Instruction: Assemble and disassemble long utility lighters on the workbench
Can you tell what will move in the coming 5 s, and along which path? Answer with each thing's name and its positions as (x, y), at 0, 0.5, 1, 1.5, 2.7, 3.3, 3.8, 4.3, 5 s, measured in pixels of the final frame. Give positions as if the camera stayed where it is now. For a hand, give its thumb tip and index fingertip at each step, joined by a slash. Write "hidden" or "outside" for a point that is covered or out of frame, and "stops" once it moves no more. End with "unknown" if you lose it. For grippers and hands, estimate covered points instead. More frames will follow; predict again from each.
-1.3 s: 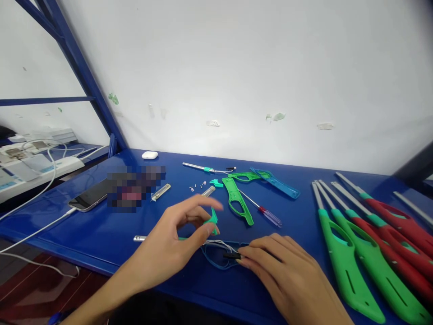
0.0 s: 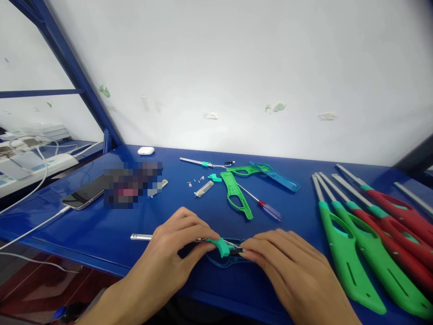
teal plastic trigger: (222, 246) (222, 251) (224, 255) (226, 254) (227, 257) (227, 259) (225, 255) (225, 252) (226, 251)
open blue lighter with metal barrel: (223, 253) (223, 253) (223, 257) (223, 260) (225, 260) (225, 262) (223, 254) stops
left hand: (214, 240)/(223, 245) (210, 242)/(217, 253) (213, 245)/(221, 251) (211, 243)/(219, 251) (211, 245)/(221, 254) (210, 246)/(220, 257) (205, 241)/(227, 247) (208, 238)/(222, 243) (208, 239)/(220, 242)
right hand: (258, 249)/(245, 255) (257, 249)/(246, 256) (258, 254)/(248, 262) (254, 254)/(249, 261) (250, 251)/(249, 254) (249, 255)/(244, 264) (246, 256)/(241, 262) (244, 256)/(243, 263) (246, 255)/(244, 263)

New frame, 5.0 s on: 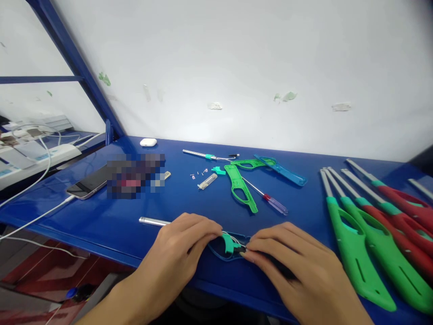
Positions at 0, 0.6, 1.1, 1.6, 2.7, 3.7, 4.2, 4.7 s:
teal plastic trigger: (230, 243) (230, 242) (233, 244) (234, 243) (233, 244) (235, 245) (234, 251) (233, 249)
left hand: (211, 230)/(224, 234) (214, 234)/(228, 238) (217, 238)/(235, 243) (229, 242)/(239, 246) (216, 231)/(233, 230) (220, 259)/(235, 241) (228, 255)/(237, 248) (226, 256)/(234, 251)
right hand: (251, 248)/(249, 256) (253, 247)/(249, 255) (250, 247)/(249, 256) (266, 264)/(247, 249) (274, 258)/(251, 253) (273, 255)/(251, 253) (276, 240)/(244, 246) (273, 251)/(247, 254)

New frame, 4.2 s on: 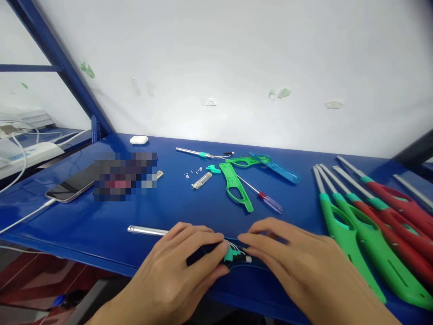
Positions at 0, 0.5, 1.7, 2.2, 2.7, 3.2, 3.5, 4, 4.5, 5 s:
open blue lighter with metal barrel: (231, 253) (229, 252) (222, 248) (230, 252) (229, 251) (218, 247) stops
clear fuel tank: (202, 181) (202, 181) (202, 181) (202, 181) (202, 181) (202, 181) (202, 181) (202, 181) (215, 171) (228, 168)
left hand: (224, 259)/(233, 251) (222, 260)/(231, 254) (222, 261)/(231, 251) (223, 259)/(232, 257) (220, 260)/(234, 252) (213, 255)/(229, 243) (191, 225)/(204, 223) (164, 170)/(171, 170) (186, 177)/(187, 173) (183, 173)/(188, 172)
right hand: (272, 240)/(241, 247) (270, 252)/(244, 256) (250, 243)/(241, 230) (249, 263)/(241, 241) (250, 263)/(241, 243) (273, 240)/(263, 238) (263, 221)/(255, 217) (200, 180)/(196, 170) (222, 184)/(220, 177) (237, 175)/(228, 172)

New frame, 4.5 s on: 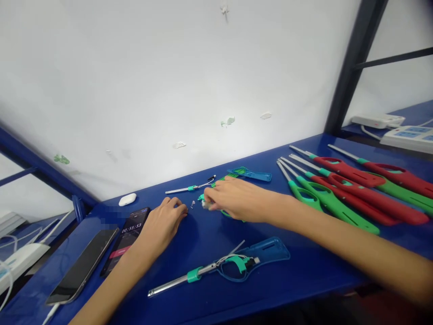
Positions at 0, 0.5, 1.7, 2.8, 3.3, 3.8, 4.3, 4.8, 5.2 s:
clear fuel tank: (206, 203) (213, 197) (211, 219) (202, 209) (215, 223) (215, 219) (209, 215) (208, 220) (209, 220)
small white valve lever: (184, 216) (184, 215) (199, 224) (196, 215) (196, 217) (197, 217) (197, 217) (197, 220) (197, 222)
left hand: (184, 217)/(184, 213) (181, 214)/(184, 211) (206, 217)/(204, 223) (201, 211)/(202, 214) (202, 211)/(202, 215) (203, 214)/(203, 217) (202, 214)/(203, 218) (204, 217)/(204, 221) (205, 218)/(204, 223)
right hand: (215, 211)/(211, 205) (223, 198)/(215, 199) (214, 221)/(213, 222) (205, 201)/(204, 210) (205, 217)/(221, 231) (206, 214)/(225, 225) (206, 221)/(214, 222) (205, 224)/(212, 224) (207, 223)/(209, 220)

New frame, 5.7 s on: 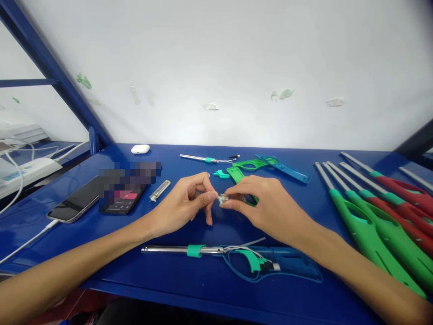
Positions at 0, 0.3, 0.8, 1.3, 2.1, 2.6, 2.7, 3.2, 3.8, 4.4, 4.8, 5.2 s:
clear fuel tank: (231, 201) (229, 207) (229, 210) (229, 203) (298, 247) (297, 252) (297, 251) (292, 250) (287, 250) stops
small white valve lever: (219, 198) (217, 205) (218, 210) (218, 200) (275, 244) (274, 250) (274, 249) (272, 248) stops
left hand: (227, 194)/(212, 200) (226, 200)/(208, 206) (226, 205)/(207, 210) (222, 195)/(207, 203) (258, 246)/(262, 254) (259, 247)/(261, 256) (259, 247)/(262, 257) stops
right hand: (222, 203)/(224, 204) (223, 207)/(220, 206) (224, 208)/(219, 210) (223, 205)/(223, 206) (297, 238)/(286, 245) (293, 245)/(282, 248) (293, 245)/(282, 248) (295, 247)/(281, 246) (295, 250)/(280, 250) (294, 249)/(277, 247) (296, 252)/(276, 247) (296, 253)/(274, 247)

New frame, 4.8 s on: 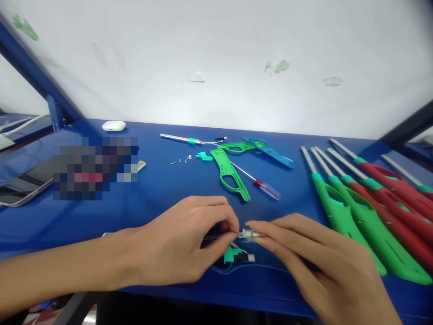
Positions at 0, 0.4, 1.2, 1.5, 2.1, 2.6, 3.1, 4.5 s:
clear fuel tank: (257, 236) (257, 236) (259, 240) (258, 242) (259, 246) (257, 245) (256, 242) (259, 246)
small white valve lever: (242, 235) (241, 235) (246, 237) (246, 239) (245, 246) (244, 245) (244, 242) (246, 246)
left hand: (233, 232)/(237, 242) (232, 232)/(236, 243) (226, 226)/(244, 229) (208, 246)/(228, 242) (206, 239)/(230, 245) (207, 237)/(225, 245) (199, 239)/(225, 245) (231, 250)/(250, 254)
right hand: (268, 238)/(249, 232) (268, 239)/(248, 233) (270, 238)/(254, 238) (268, 239)/(255, 236) (266, 238)/(256, 243) (266, 237)/(255, 241) (265, 237)/(253, 235) (267, 238)/(260, 240)

